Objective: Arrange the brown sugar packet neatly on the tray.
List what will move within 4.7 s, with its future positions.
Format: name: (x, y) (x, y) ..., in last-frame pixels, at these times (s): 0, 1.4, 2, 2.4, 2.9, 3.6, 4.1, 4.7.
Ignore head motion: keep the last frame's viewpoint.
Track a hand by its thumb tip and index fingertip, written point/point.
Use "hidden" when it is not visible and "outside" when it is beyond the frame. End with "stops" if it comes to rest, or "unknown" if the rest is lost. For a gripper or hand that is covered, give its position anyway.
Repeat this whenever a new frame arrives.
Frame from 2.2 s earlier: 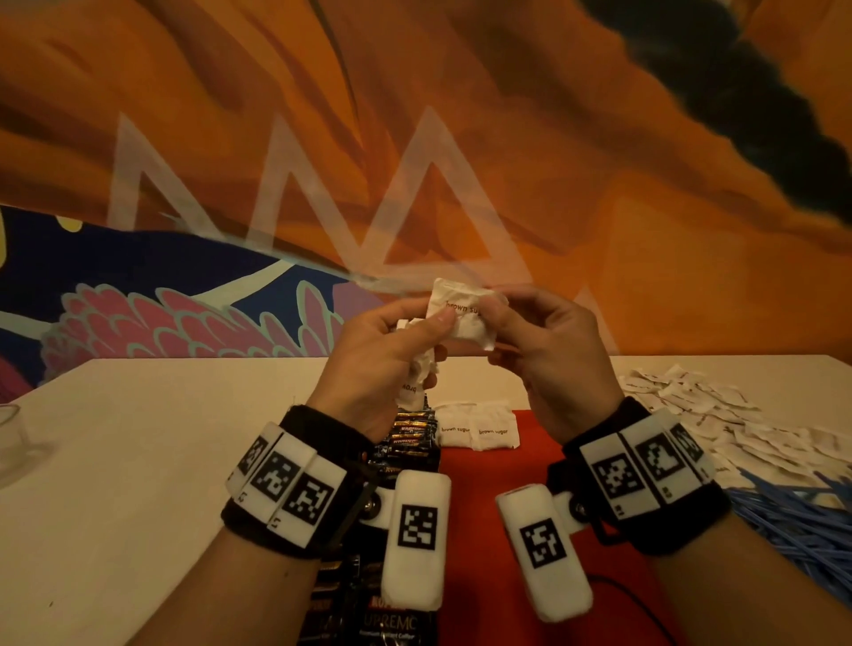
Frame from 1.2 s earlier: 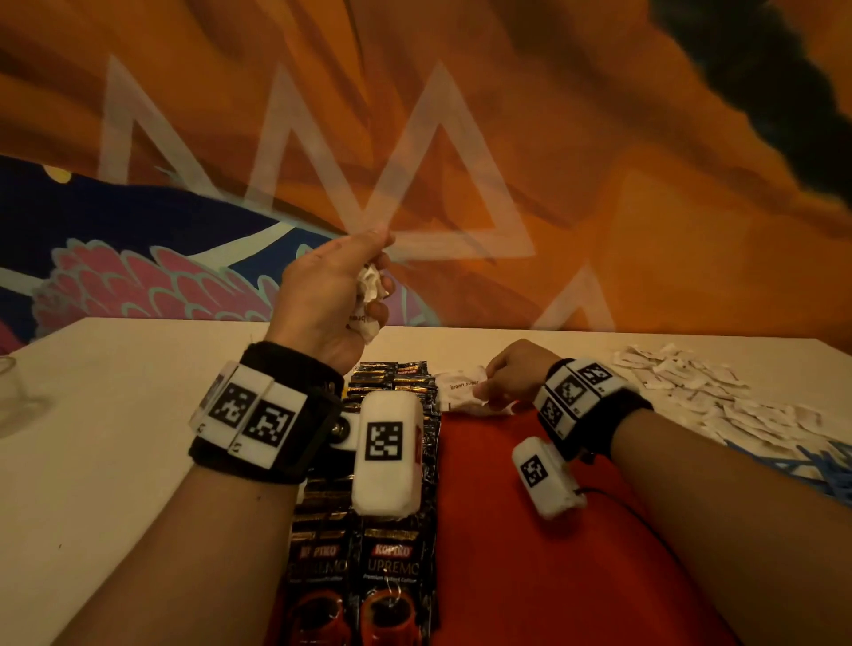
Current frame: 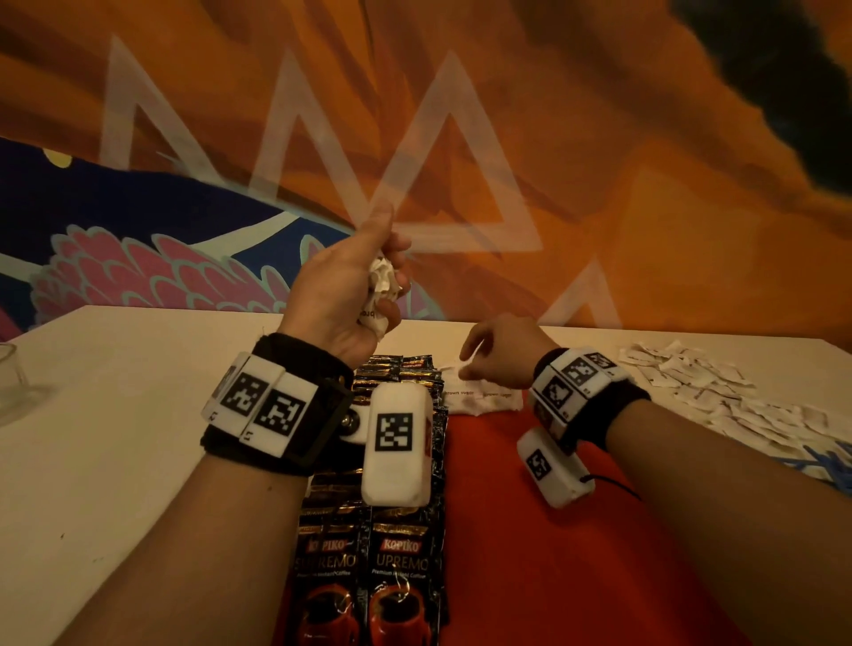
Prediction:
bunch of white sugar packets: (379, 290) (420, 316) (427, 323) (423, 325) (396, 284) stops
white brown sugar packet: hidden (473, 273) (473, 273) (476, 291) (482, 306) (498, 393) (500, 398) (502, 404)
left hand: (387, 203)/(402, 244) (467, 273)/(458, 272) (471, 258)/(471, 276) (468, 258)/(465, 274) (433, 239)/(427, 263) (426, 233)/(423, 257) stops
right hand: (455, 375)/(460, 362) (465, 288)/(467, 280) (513, 254)/(494, 267) (501, 262)/(488, 278) (491, 305)/(498, 314) (491, 397)/(518, 392) (499, 399)/(521, 386) (480, 394)/(476, 373)

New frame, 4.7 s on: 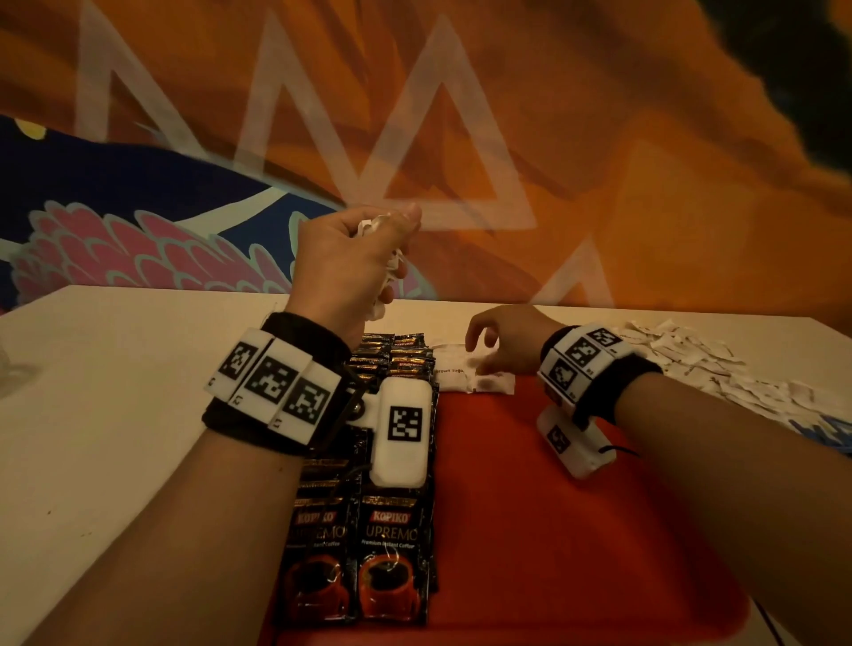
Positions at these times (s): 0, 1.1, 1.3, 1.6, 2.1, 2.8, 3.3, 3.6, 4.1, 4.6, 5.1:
bunch of white sugar packets: (381, 256) (424, 300) (420, 291) (420, 252) (417, 242) (413, 239) (418, 244) (395, 232) (359, 203) stops
white brown sugar packet: hidden (476, 263) (476, 252) (476, 264) (480, 249) (485, 241) (490, 244) (473, 308) (461, 373) (455, 380) (454, 389)
left hand: (412, 205)/(412, 226) (473, 252)/(467, 260) (462, 260)/(467, 244) (454, 252)/(457, 241) (464, 244)/(454, 209) (451, 237)/(464, 233) (461, 248)/(472, 201) (426, 237)/(440, 201) (396, 208)/(404, 173) (391, 203)/(399, 171) (393, 207)/(401, 178)
right hand: (471, 371)/(468, 350) (477, 259)/(488, 260) (492, 254)/(498, 251) (494, 266)/(509, 258) (495, 241)/(504, 233) (484, 262)/(484, 238) (499, 249)/(499, 246) (486, 314)/(495, 309) (470, 369)/(485, 374) (459, 375)/(483, 359) (454, 388)/(446, 376)

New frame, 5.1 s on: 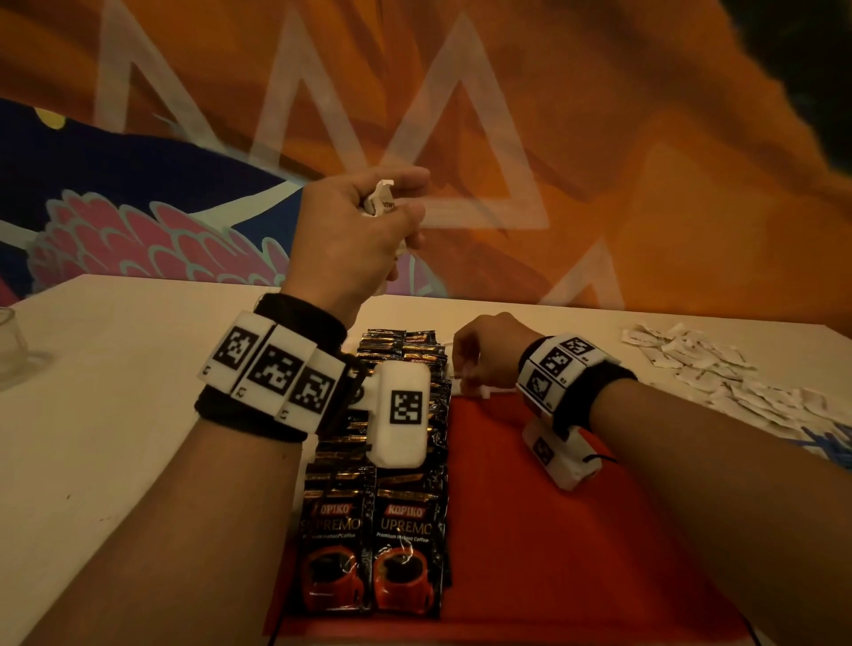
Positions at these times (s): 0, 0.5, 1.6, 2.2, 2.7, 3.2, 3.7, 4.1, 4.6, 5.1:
bunch of white sugar packets: (381, 201) (406, 242) (449, 299) (454, 298) (447, 296) (429, 289) (413, 284) (410, 284) (414, 282) (423, 297)
white brown sugar packet: hidden hidden (509, 228) (511, 248) (508, 252) (499, 335) (500, 382) (504, 392) (506, 391) (508, 383)
left hand: (414, 203)/(423, 175) (424, 185)/(433, 209) (498, 237)/(502, 248) (500, 241)/(494, 244) (485, 223)/(486, 250) (441, 212)/(444, 248) (437, 204)/(439, 237) (437, 207)/(437, 238) (436, 203)/(441, 239) (411, 175)/(457, 232)
right hand: (466, 386)/(458, 373) (462, 318)/(467, 307) (504, 246)/(522, 232) (512, 242)/(516, 244) (517, 233)/(507, 242) (499, 335)/(514, 343) (499, 381)/(522, 378) (484, 397)/(486, 376) (484, 394)/(488, 366) (435, 272)/(440, 268)

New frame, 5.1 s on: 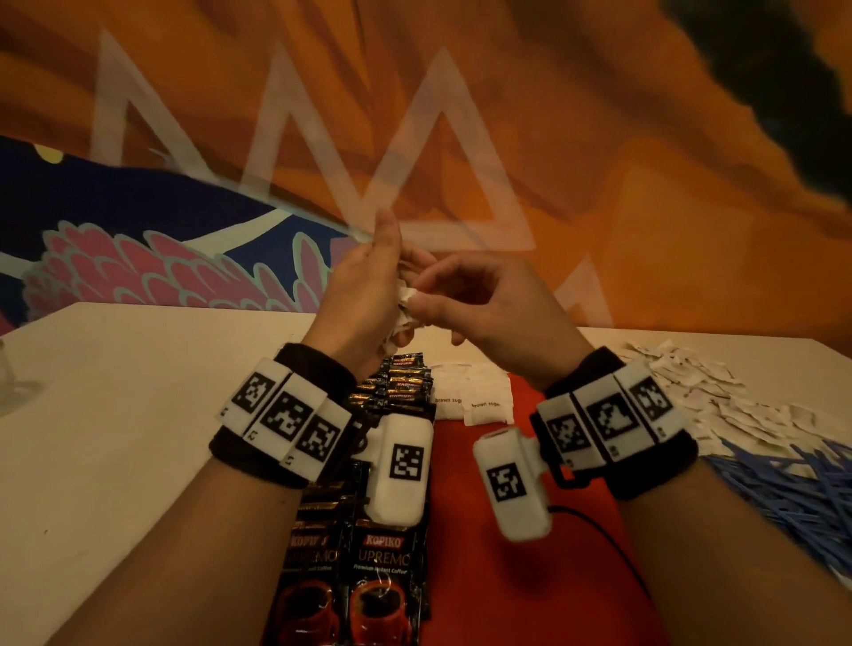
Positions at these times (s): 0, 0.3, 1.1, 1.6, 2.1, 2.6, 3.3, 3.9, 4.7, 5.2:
bunch of white sugar packets: (401, 324) (400, 330) (400, 336) (400, 324) (391, 317) (381, 312) (376, 313) (392, 310) (405, 340) hidden
white brown sugar packet: (406, 300) (424, 285) (456, 278) (459, 279) (451, 314) (461, 403) (453, 413) stops
white brown sugar packet: hidden hidden hidden hidden hidden hidden hidden hidden (427, 318) (453, 302)
left hand: (385, 208)/(432, 260) (423, 216)/(448, 281) (463, 275)/(459, 267) (437, 244)/(442, 274) (410, 231)/(414, 260) (407, 221)/(412, 247) (407, 224)/(409, 247) (392, 219)/(421, 258) (422, 232)/(448, 282) (439, 262)/(440, 284)
right hand: (410, 300)/(415, 296) (442, 279)/(447, 283) (474, 260)/(472, 276) (463, 283)/(473, 283) (464, 321)/(469, 311) (469, 408)/(481, 401) (448, 401)/(464, 385) (448, 345)/(451, 327) (440, 305)/(448, 310) (472, 289)/(476, 276)

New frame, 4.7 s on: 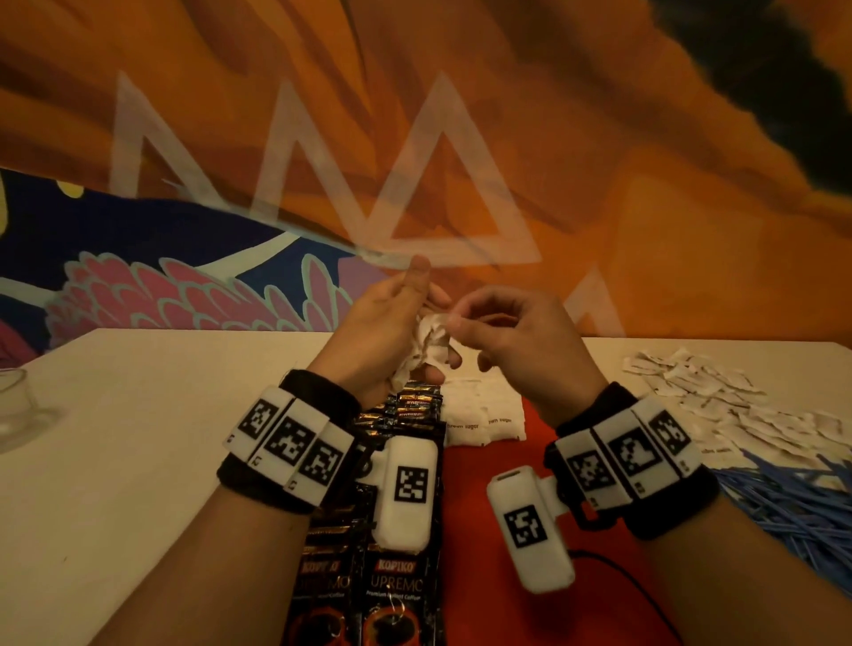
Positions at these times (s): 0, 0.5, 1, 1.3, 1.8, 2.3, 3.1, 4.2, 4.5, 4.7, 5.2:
white brown sugar packet: (433, 337) (459, 320) (462, 298) (471, 312) (464, 319) (503, 413) (511, 435) stops
white brown sugar packet: hidden hidden hidden hidden hidden hidden hidden hidden (420, 338) (419, 332) (459, 293)
left hand: (425, 253)/(453, 301) (443, 281)/(445, 303) (459, 293)/(451, 303) (470, 305)/(459, 302) (429, 266)/(438, 297) (414, 254)/(424, 282) (415, 253)/(421, 278) (406, 248)/(430, 283) (409, 279)/(422, 277) (393, 281)/(403, 265) (458, 291)/(464, 296)
right hand: (445, 324)/(454, 329) (477, 307)/(480, 294) (481, 308)/(483, 290) (488, 283)/(481, 296) (473, 328)/(481, 334) (506, 415)/(527, 412) (494, 425)/(495, 409) (409, 341)/(408, 326) (429, 334)/(425, 328) (430, 327)/(426, 324) (468, 299)/(483, 270)

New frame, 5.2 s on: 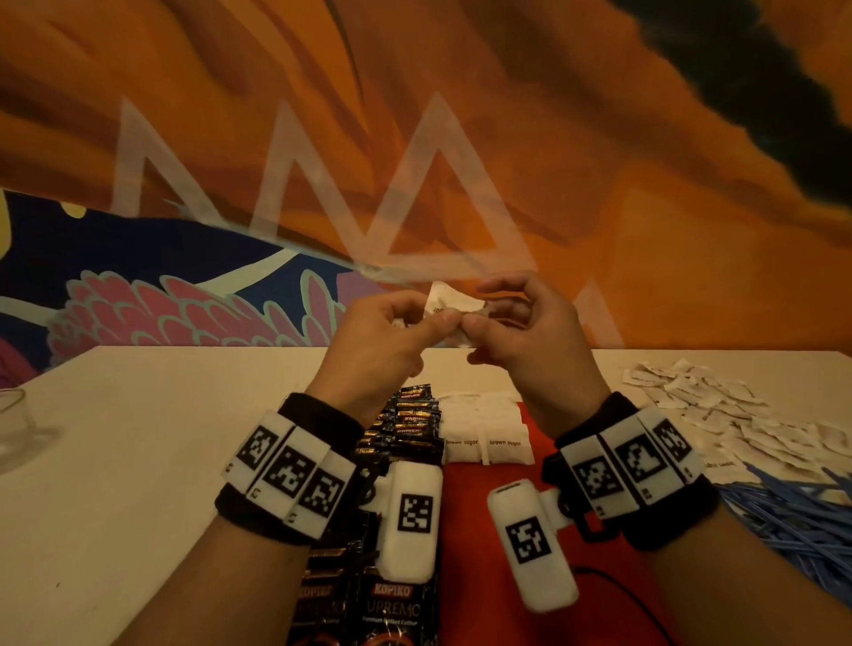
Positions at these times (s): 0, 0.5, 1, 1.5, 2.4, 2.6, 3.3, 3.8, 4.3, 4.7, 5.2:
white brown sugar packet: (454, 310) (465, 305) (475, 319) (467, 332) (466, 337) (475, 400) (461, 452) (457, 459) (464, 453) stops
white brown sugar packet: hidden hidden hidden hidden hidden hidden hidden hidden (412, 346) (447, 331) (448, 329)
left hand: (453, 308)/(459, 313) (452, 294)/(450, 291) (446, 301)/(451, 306) (443, 307)/(450, 312) (432, 288)/(437, 313) (407, 272)/(412, 295) (390, 263)/(397, 275) (385, 251)/(409, 282) (414, 264)/(434, 295) (459, 312)/(456, 321) (447, 298)/(446, 295)
right hand: (463, 316)/(477, 287) (467, 312)/(475, 303) (477, 302)/(476, 301) (462, 315)/(464, 319) (471, 342)/(477, 350) (477, 402)/(495, 410) (462, 456)/(488, 437) (467, 471)/(459, 445) (406, 351)/(397, 336) (455, 315)/(454, 316) (463, 310)/(460, 317)

